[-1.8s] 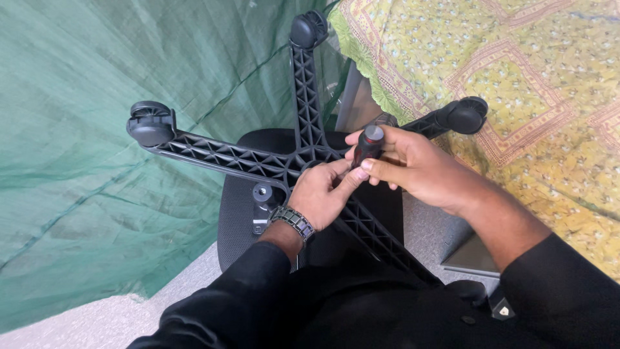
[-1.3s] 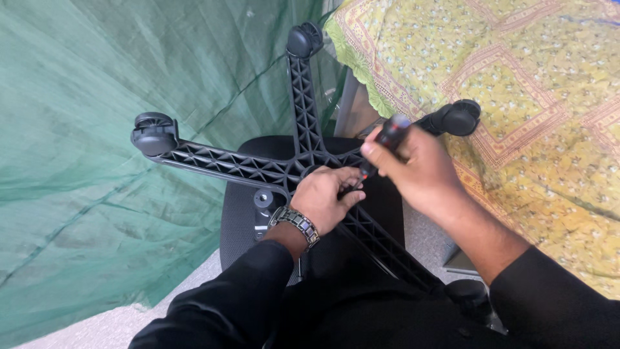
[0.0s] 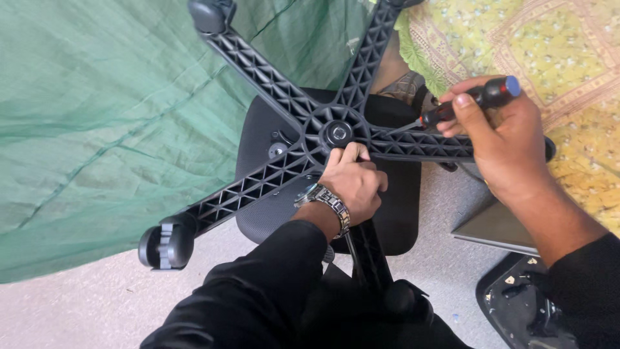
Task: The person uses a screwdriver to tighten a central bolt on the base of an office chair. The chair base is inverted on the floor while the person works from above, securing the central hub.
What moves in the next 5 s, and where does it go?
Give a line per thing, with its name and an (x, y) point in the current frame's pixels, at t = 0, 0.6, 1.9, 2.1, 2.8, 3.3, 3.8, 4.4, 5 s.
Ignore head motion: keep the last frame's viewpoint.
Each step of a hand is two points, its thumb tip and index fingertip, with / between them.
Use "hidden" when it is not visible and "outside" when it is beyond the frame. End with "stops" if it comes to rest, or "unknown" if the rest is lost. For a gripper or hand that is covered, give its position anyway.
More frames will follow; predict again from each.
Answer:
black and red screwdriver: (465, 104) (437, 106) (401, 126) (406, 125) (405, 122) (407, 123) (416, 125) (397, 121) (410, 126)
left hand: (372, 201)/(378, 193) (362, 203)/(380, 200) (391, 159)/(383, 147) (395, 153)/(382, 141) (394, 152)/(385, 137) (397, 144)/(384, 128) (404, 151)/(395, 134) (395, 149)/(387, 130) (403, 159)/(393, 130)
right hand: (458, 96)/(452, 91) (433, 104)/(428, 93) (387, 137)/(388, 125) (387, 139)/(398, 123) (385, 147)/(395, 117) (387, 145)/(395, 118) (394, 148)/(384, 105) (389, 139)/(382, 120) (387, 150)/(394, 128)

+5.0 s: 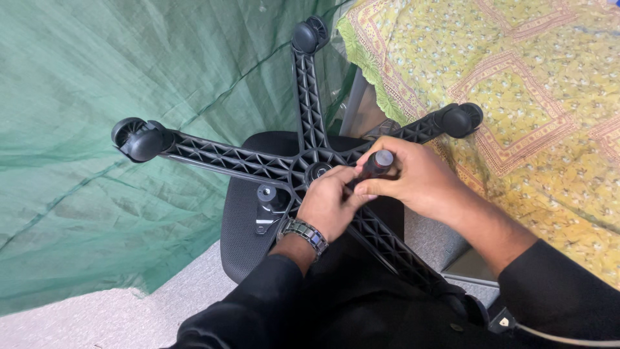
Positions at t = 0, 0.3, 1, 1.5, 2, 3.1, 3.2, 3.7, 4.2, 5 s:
black and red screwdriver: (375, 168) (368, 168) (363, 172) (373, 172) (366, 174) (371, 173) (362, 169) (362, 170) (362, 167) (373, 170)
left hand: (372, 196)/(364, 170) (365, 189)/(359, 165) (365, 194)/(355, 180) (370, 193)/(364, 176) (360, 192)/(349, 178) (369, 195)/(363, 175) (363, 187)/(361, 168) (361, 192)/(362, 176) (363, 188)/(357, 160) (368, 202)/(363, 182)
right hand: (356, 189)/(362, 169) (355, 193)/(348, 162) (361, 191)/(354, 177) (363, 192)/(353, 171) (355, 199)/(362, 170) (346, 187)/(369, 163) (353, 194)/(347, 165) (355, 190)/(346, 157) (357, 186)/(348, 158) (356, 187)/(376, 168)

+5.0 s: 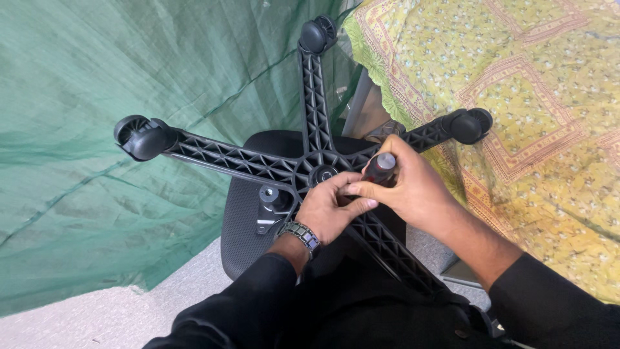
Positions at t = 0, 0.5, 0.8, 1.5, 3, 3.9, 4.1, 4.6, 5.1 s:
left hand: (371, 204)/(366, 183) (369, 201)/(362, 183) (365, 196)/(363, 175) (375, 195)/(372, 170) (370, 194)/(362, 178) stops
right hand: (360, 189)/(380, 170) (355, 193)/(371, 171) (361, 188)/(356, 169) (362, 188)/(369, 167) (363, 190)/(353, 168) (357, 193)/(353, 163) (359, 192)/(358, 170) (352, 189)/(362, 168) (357, 185)/(373, 165)

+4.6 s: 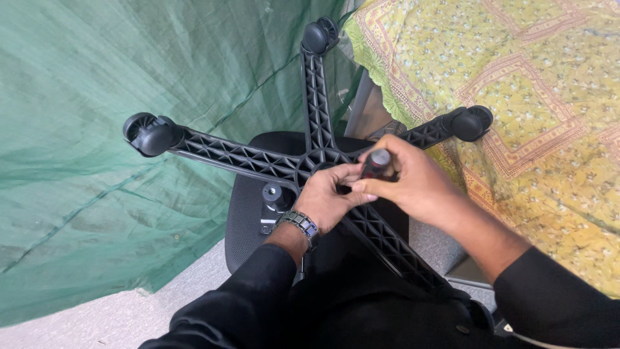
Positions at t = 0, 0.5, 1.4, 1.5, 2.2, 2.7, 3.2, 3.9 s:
right hand: (355, 188)/(364, 167) (360, 184)/(375, 165) (361, 183)/(357, 163) (362, 184)/(383, 164) (354, 183)/(373, 170) (357, 191)/(376, 171) (356, 188)/(380, 169) (367, 191)/(358, 164)

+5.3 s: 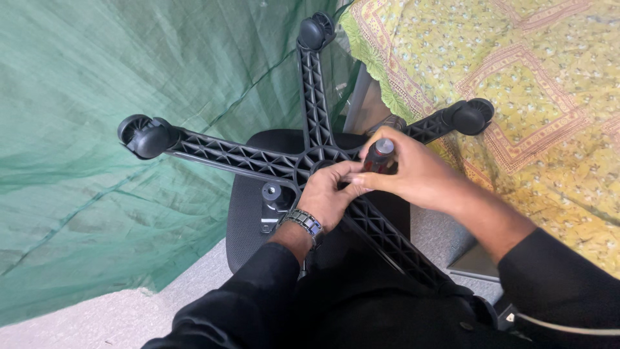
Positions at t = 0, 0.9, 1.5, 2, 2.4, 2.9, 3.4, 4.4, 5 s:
black and red screwdriver: (377, 159) (375, 164) (399, 139) (393, 172) (383, 181) (387, 173) (378, 176) (374, 170) (369, 174)
left hand: (373, 183)/(373, 166) (373, 192)/(371, 172) (378, 200)/(372, 173) (374, 214)/(376, 203) (383, 221)/(371, 214) (383, 220)/(372, 215) (382, 218)/(374, 214) (381, 211)/(371, 208) (383, 214)/(362, 210)
right hand: (355, 183)/(368, 160) (360, 187)/(382, 167) (389, 151)/(384, 136) (386, 182)/(379, 167) (371, 201)/(378, 182) (371, 193)/(383, 168) (365, 196)/(376, 177) (371, 194)/(363, 170) (365, 196)/(360, 178)

